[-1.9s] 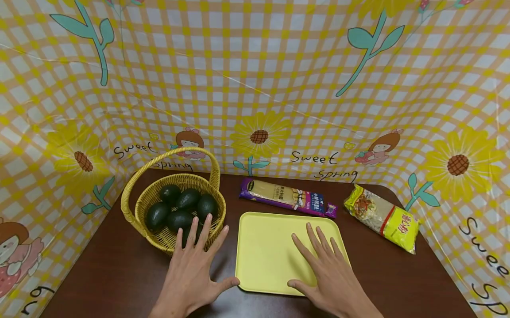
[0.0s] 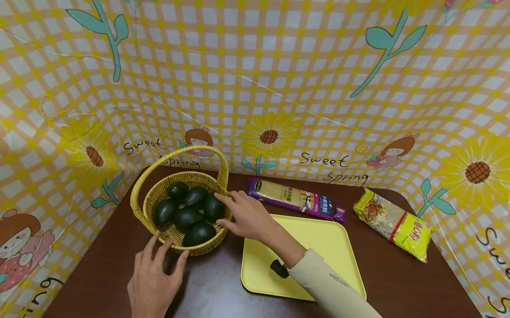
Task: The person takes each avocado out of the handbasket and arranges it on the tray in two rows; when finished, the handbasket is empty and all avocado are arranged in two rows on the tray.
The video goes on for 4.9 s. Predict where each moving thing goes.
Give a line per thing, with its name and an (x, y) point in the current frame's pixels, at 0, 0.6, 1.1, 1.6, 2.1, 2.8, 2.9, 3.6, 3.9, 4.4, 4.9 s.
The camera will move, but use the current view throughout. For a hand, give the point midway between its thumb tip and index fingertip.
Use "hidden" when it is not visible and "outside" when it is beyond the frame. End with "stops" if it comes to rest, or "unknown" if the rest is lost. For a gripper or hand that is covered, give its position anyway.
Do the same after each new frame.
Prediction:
dark green avocado: (214, 208) (214, 208) (214, 208) (210, 207) (210, 208) (213, 207) (215, 207) (225, 203) (230, 204) (240, 211) (247, 219)
right hand: (230, 207) (223, 201) (219, 203) (221, 206) (224, 207) (225, 207) (226, 206) (235, 202) (240, 203) (249, 210) (256, 218)

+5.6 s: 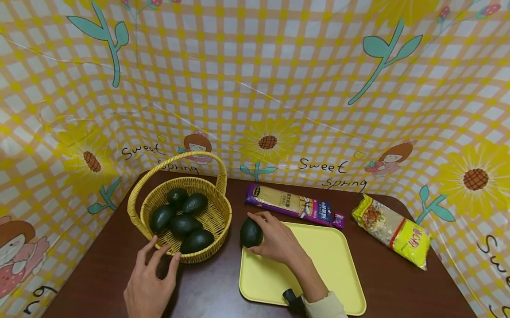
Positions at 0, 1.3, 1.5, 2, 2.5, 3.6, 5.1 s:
right hand: (261, 230) (266, 231) (266, 230) (264, 226) (255, 221) (219, 225) (190, 225)

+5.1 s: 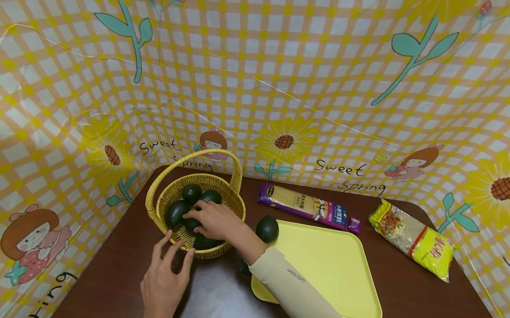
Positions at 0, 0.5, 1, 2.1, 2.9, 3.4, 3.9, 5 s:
dark green avocado: (194, 223) (194, 222) (195, 219) (210, 212) (222, 210) (229, 209) (241, 207) (264, 215)
right hand: (204, 223) (204, 220) (205, 218) (219, 212) (231, 211) (238, 208) (247, 205) (270, 211)

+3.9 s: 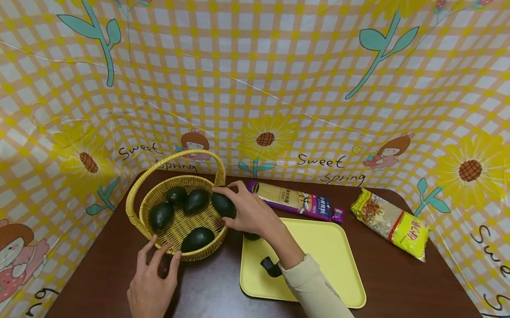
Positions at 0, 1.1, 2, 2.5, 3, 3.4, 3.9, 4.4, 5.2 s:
dark green avocado: (224, 206) (247, 212) (267, 218) (272, 220) (274, 222) stops
right hand: (231, 203) (255, 208) (275, 214) (280, 217) (283, 220) (284, 222) (284, 221) (284, 222) (288, 214)

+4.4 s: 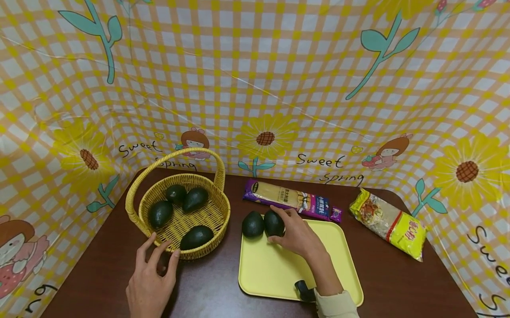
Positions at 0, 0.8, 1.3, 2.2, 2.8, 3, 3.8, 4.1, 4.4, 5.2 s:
right hand: (283, 221) (287, 214) (277, 209) (240, 208) (229, 208) (224, 208) (215, 204) (215, 202) (213, 198) (207, 196)

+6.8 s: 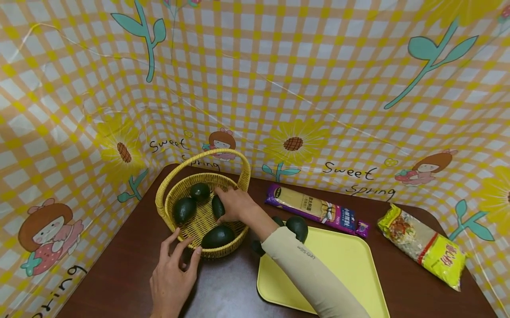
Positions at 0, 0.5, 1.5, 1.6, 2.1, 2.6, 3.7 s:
dark green avocado: (218, 207) (221, 208) (225, 207) (226, 207) (231, 208) (233, 211) (246, 216)
right hand: (230, 206) (231, 206) (236, 207) (236, 207) (240, 207) (242, 210) (255, 215)

